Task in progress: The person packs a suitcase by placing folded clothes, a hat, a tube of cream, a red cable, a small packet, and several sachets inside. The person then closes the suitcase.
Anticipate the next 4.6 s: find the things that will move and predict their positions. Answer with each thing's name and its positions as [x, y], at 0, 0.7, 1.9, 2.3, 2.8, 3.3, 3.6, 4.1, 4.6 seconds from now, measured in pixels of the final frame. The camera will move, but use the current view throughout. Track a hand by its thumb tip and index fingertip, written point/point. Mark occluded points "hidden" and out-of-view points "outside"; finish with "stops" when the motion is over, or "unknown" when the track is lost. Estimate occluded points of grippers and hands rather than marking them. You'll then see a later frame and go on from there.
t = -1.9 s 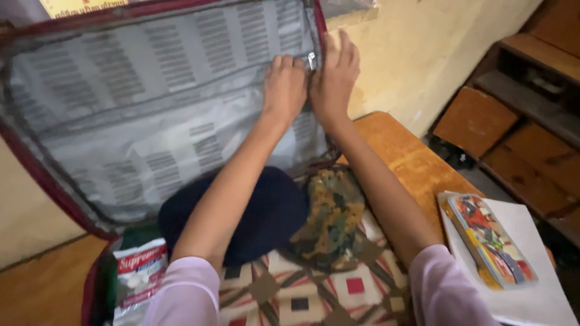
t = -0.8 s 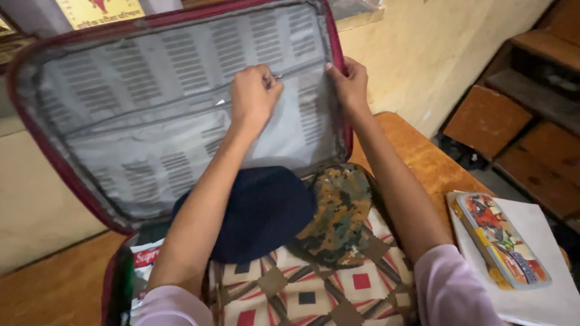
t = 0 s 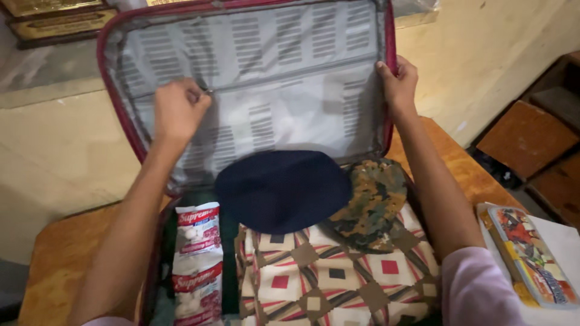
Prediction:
maroon fabric suitcase: [276, 154] [270, 154] [271, 165] [277, 168] [276, 167] [278, 171] [279, 175] [276, 184] [275, 189]
left hand: [207, 97]/[200, 94] [120, 111]/[116, 110] [120, 143]/[152, 143] [116, 172]/[160, 158] [121, 173]/[158, 159] [121, 163]/[155, 147] [113, 163]/[151, 144] [95, 182]/[141, 159] [91, 202]/[130, 175]
right hand: [379, 63]/[378, 63] [375, 67]/[375, 66] [384, 106]/[367, 112] [392, 119]/[367, 129] [399, 115]/[367, 127] [404, 115]/[363, 117] [410, 114]/[370, 114] [416, 118]/[381, 115] [427, 135]/[391, 124]

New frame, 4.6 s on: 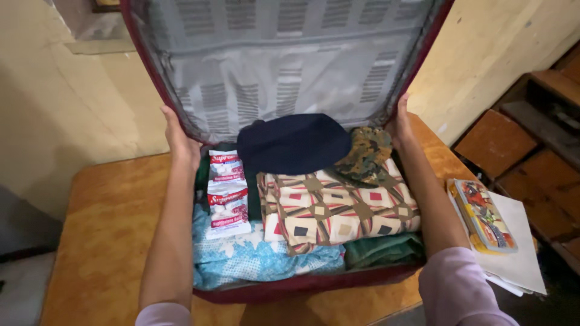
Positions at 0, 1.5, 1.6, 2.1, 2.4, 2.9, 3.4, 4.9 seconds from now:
maroon fabric suitcase: [292, 125] [299, 142] [298, 143] [300, 158] [305, 168] [308, 183] [314, 191] [311, 218]
left hand: [162, 109]/[183, 101] [154, 128]/[175, 117] [154, 129]/[175, 117] [123, 120]/[132, 102] [101, 127]/[121, 91] [143, 133]/[124, 113] [166, 148]/[133, 125] [165, 236]/[139, 204]
right hand: [408, 95]/[383, 91] [481, 67]/[499, 36] [493, 57]/[517, 23] [507, 72]/[505, 33] [505, 105]/[500, 60] [513, 130]/[513, 84] [533, 137]/[513, 103] [499, 203]/[487, 171]

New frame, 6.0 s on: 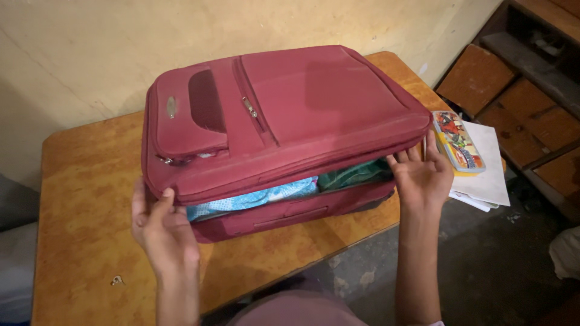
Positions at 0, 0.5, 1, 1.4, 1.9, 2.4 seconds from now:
left hand: [169, 195]/[144, 171] [181, 202]/[148, 182] [185, 205]/[152, 185] [185, 206]/[152, 186] [197, 219]/[164, 192] [187, 222]/[152, 194]
right hand: [430, 149]/[429, 127] [424, 154]/[421, 131] [428, 155]/[422, 134] [428, 155]/[418, 136] [433, 141]/[428, 145] [420, 153]/[421, 157]

